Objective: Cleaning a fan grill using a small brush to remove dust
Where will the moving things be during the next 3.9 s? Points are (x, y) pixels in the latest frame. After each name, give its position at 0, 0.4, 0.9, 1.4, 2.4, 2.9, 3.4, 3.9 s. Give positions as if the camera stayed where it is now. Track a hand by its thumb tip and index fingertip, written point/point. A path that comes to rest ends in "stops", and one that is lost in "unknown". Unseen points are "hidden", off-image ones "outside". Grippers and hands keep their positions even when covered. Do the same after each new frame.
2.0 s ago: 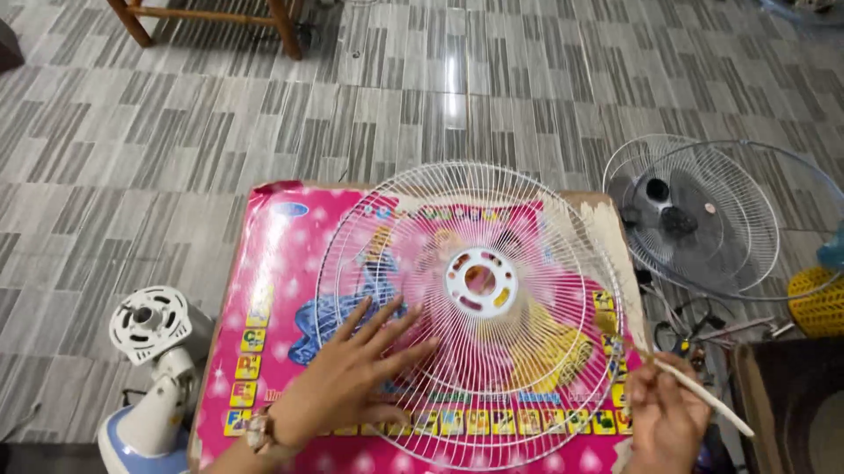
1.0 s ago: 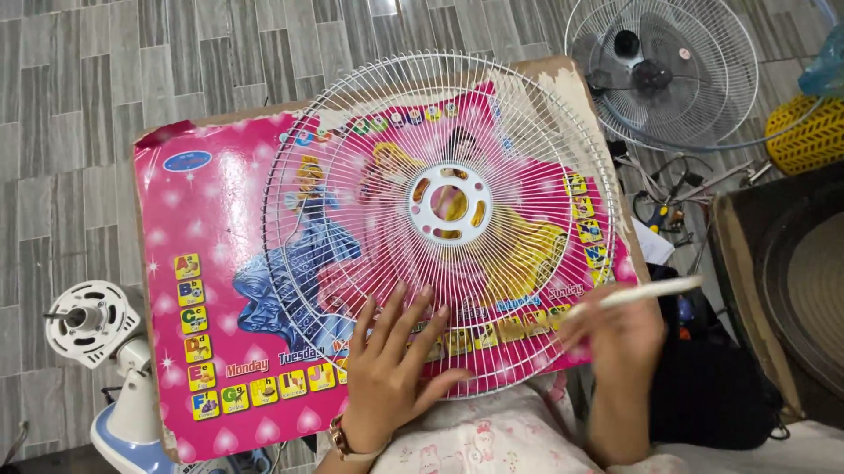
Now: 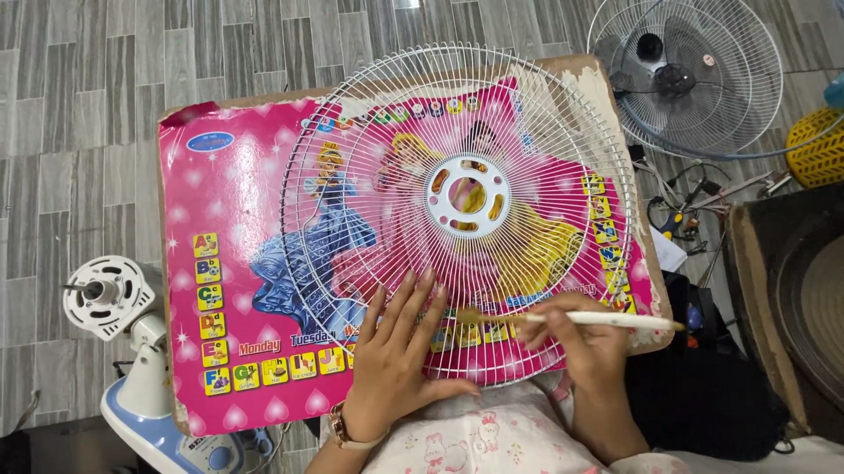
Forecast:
small white-handled brush: (570, 317) (613, 297) (607, 319) (604, 315) (562, 336) (570, 345) (621, 321) (641, 306)
right hand: (557, 311)/(543, 306) (611, 294)/(615, 287) (602, 314)/(593, 311) (589, 313)/(581, 310) (568, 331)/(562, 325) (571, 340)/(566, 334) (618, 320)/(616, 316) (627, 305)/(651, 300)

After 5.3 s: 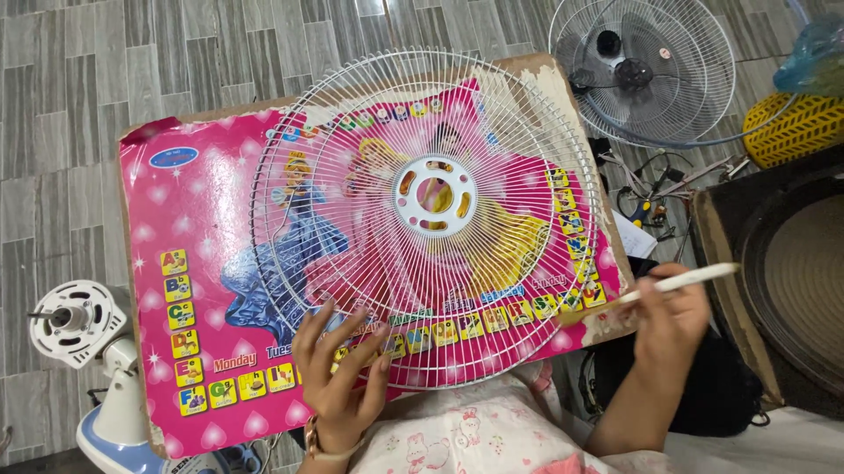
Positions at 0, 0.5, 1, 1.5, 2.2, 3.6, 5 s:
white wire fan grill: (433, 203) (428, 213) (406, 190) stops
small white-handled brush: (649, 290) (594, 296) (636, 284) (544, 296) (514, 320) (538, 275) (566, 299)
left hand: (388, 352)/(383, 331) (376, 393)/(341, 347) (382, 348)/(326, 281) (455, 352)/(395, 281) (454, 352)/(401, 289) (453, 355)/(404, 290) (458, 368)/(410, 291)
right hand: (644, 287)/(661, 271) (579, 299)/(573, 273) (640, 282)/(618, 276) (538, 300)/(558, 286) (522, 313)/(517, 306) (564, 256)/(567, 252) (587, 299)/(603, 293)

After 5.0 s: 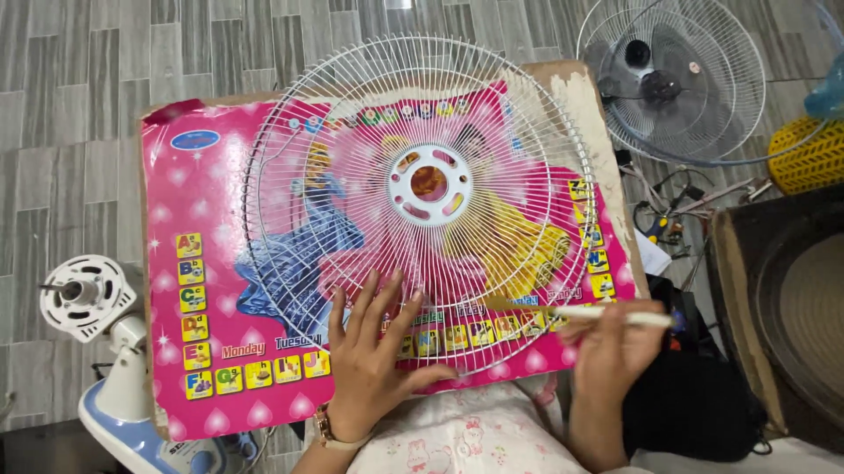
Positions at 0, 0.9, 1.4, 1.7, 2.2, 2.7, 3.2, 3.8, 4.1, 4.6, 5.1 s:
small white-handled brush: (578, 312) (562, 324) (601, 298) (587, 290) (556, 291) (495, 306) (572, 281) (601, 291) (637, 287) (579, 314) (652, 277)
left hand: (464, 373)/(422, 291) (465, 370)/(422, 290) (462, 370)/(422, 289) (461, 372)/(420, 290) (388, 404)/(397, 377) (388, 426)/(406, 391) (433, 364)/(421, 347) (462, 363)/(434, 306) stops
right hand: (600, 314)/(616, 310) (601, 309)/(611, 302) (625, 291)/(628, 288) (607, 290)/(614, 287) (568, 297)/(580, 290) (522, 296)/(538, 289) (608, 269)/(604, 264) (632, 288)/(621, 286) (660, 281)/(660, 283) (620, 296)/(611, 294) (676, 267)/(674, 271)

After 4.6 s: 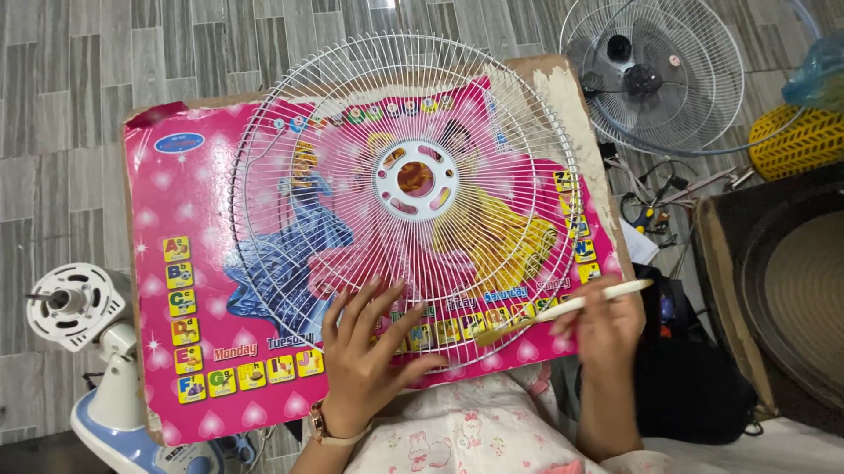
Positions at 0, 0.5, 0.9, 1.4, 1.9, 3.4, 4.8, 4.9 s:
small white-handled brush: (567, 307) (637, 268) (580, 281) (641, 243) (561, 282) (546, 287) (737, 317) (743, 314)
right hand: (606, 288)/(598, 286) (659, 257)/(657, 261) (619, 265)/(611, 264) (665, 237)/(657, 239) (606, 261)/(602, 261) (588, 268)/(584, 266) (813, 305)/(788, 294) (774, 289)/(760, 278)

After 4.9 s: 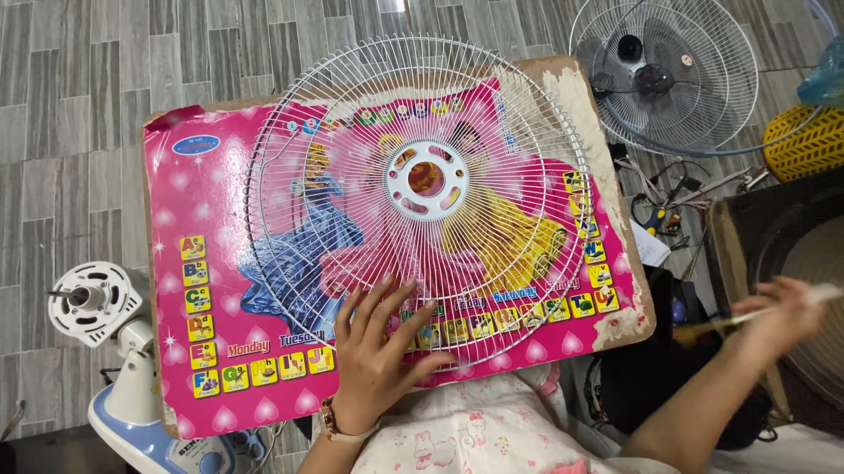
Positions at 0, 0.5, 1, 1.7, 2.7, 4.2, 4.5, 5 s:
white wire fan grill: (423, 187) (424, 189) (420, 190) (420, 190) (421, 191) (397, 195) stops
small white-handled brush: (758, 313) hidden hidden hidden hidden (770, 291) (620, 283) (515, 300)
left hand: (460, 359)/(435, 305) (459, 361)/(433, 305) (457, 361)/(433, 307) (455, 358)/(432, 307) (456, 359)/(433, 306) (376, 369)/(385, 299) (429, 365)/(423, 303) (456, 346)/(416, 286)
right hand: (791, 288)/(776, 277) (646, 285)/(672, 301) (652, 276)/(671, 278) (669, 295)/(674, 302) (669, 294)/(680, 299) (796, 304)/(789, 290) (636, 278)/(620, 273) (532, 287)/(523, 283)

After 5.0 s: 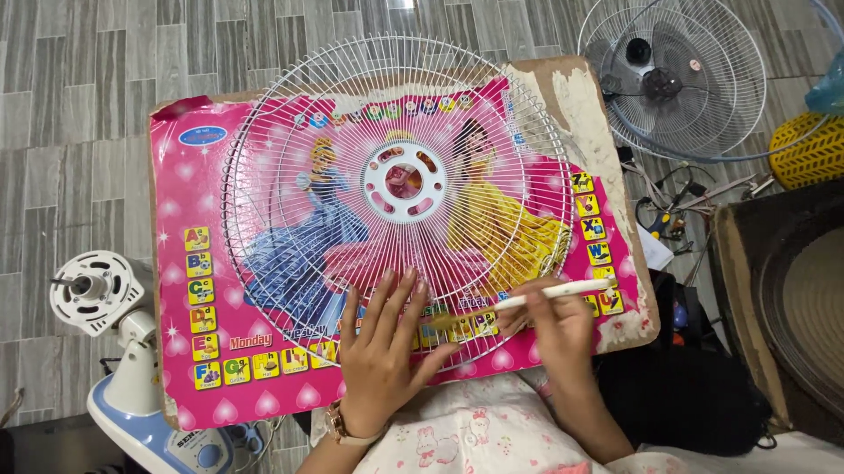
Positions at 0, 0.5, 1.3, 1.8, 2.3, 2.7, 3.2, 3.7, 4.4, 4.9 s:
small white-handled brush: (522, 300) (569, 283) (522, 291) (511, 314) (604, 276) (611, 277) (548, 310) (588, 291) (579, 282) (644, 261)
left hand: (461, 343)/(424, 282) (465, 347)/(420, 284) (471, 354)/(416, 284) stops
right hand: (540, 288)/(530, 283) (567, 284)/(552, 277) (525, 289)/(514, 285) (531, 299)/(552, 286) (614, 273)/(625, 273) (615, 275)/(626, 272) (576, 298)/(586, 290) (608, 283)/(617, 278) (598, 275)/(609, 269) (639, 258)/(656, 258)

